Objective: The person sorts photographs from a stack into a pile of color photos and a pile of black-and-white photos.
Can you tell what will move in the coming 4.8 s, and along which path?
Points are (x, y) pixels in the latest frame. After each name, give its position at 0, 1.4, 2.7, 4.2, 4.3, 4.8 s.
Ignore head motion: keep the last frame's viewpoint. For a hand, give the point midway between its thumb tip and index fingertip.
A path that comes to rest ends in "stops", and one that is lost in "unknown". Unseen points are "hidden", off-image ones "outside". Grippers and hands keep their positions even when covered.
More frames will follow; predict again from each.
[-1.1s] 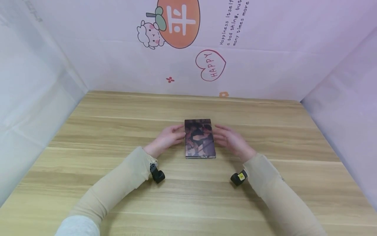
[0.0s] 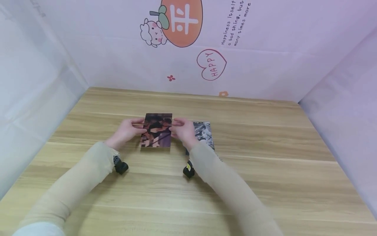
red-brown color photo: (157, 130) (149, 136) stops
left hand: (149, 124) (142, 132) (174, 121) (191, 133) stops
right hand: (175, 124) (166, 131) (199, 116) (215, 135) stops

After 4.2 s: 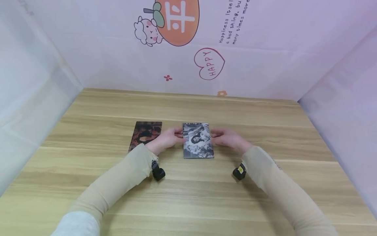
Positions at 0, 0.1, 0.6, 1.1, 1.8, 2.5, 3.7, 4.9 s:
light black-and-white portrait photo: (197, 140) (198, 140) (197, 140) (198, 140) (199, 138) (215, 139) (245, 141) (243, 143)
left hand: (189, 134) (190, 134) (189, 135) (189, 136) (190, 131) (205, 133) (235, 137) (229, 134)
right hand: (214, 136) (213, 137) (211, 137) (211, 137) (214, 133) (231, 134) (258, 138) (258, 133)

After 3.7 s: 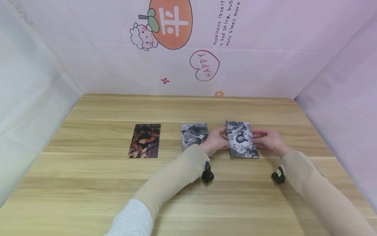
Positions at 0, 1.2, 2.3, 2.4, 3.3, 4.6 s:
left hand: (232, 136) (226, 133) (192, 128) (190, 128) (185, 133) (185, 134)
right hand: (255, 136) (255, 131) (224, 127) (222, 127) (214, 134) (213, 134)

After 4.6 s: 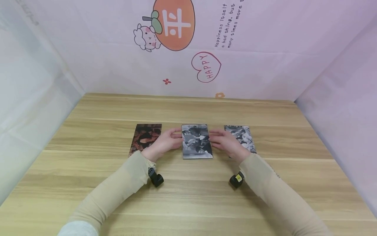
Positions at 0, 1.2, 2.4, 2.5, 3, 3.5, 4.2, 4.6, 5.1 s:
gray black-and-white photo: (196, 141) (212, 141) (241, 141) stops
left hand: (186, 134) (201, 136) (230, 136) (230, 136) (230, 136) (231, 136) (214, 132) (199, 132) (188, 132)
right hand: (213, 135) (229, 135) (255, 136) (255, 136) (254, 137) (256, 135) (234, 131) (222, 131) (216, 133)

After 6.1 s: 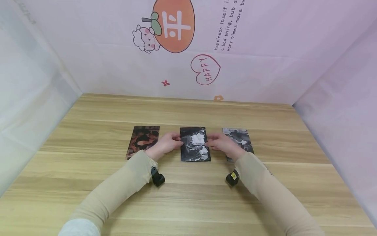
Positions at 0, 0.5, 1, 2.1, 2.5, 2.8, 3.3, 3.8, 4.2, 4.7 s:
dark high-contrast black-and-white photo: (195, 144) (195, 144) (195, 141) (211, 141) (224, 143) (232, 143) (240, 142) stops
left hand: (185, 139) (185, 138) (185, 135) (201, 137) (213, 139) (222, 139) (230, 138) (230, 140) stops
right hand: (210, 139) (210, 139) (211, 137) (228, 137) (240, 140) (248, 140) (254, 140) stops

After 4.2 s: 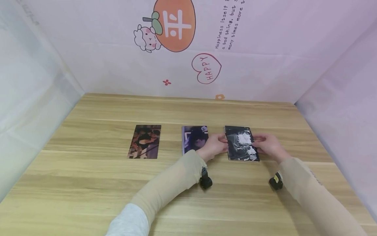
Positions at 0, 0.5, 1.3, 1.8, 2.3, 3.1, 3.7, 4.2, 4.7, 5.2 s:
left hand: (230, 140) (231, 141) (230, 137) (220, 135) (203, 133) (188, 134) (187, 135) stops
right hand: (255, 141) (254, 141) (255, 135) (244, 136) (228, 134) (218, 138) (214, 139) (212, 140) (213, 137) (212, 133)

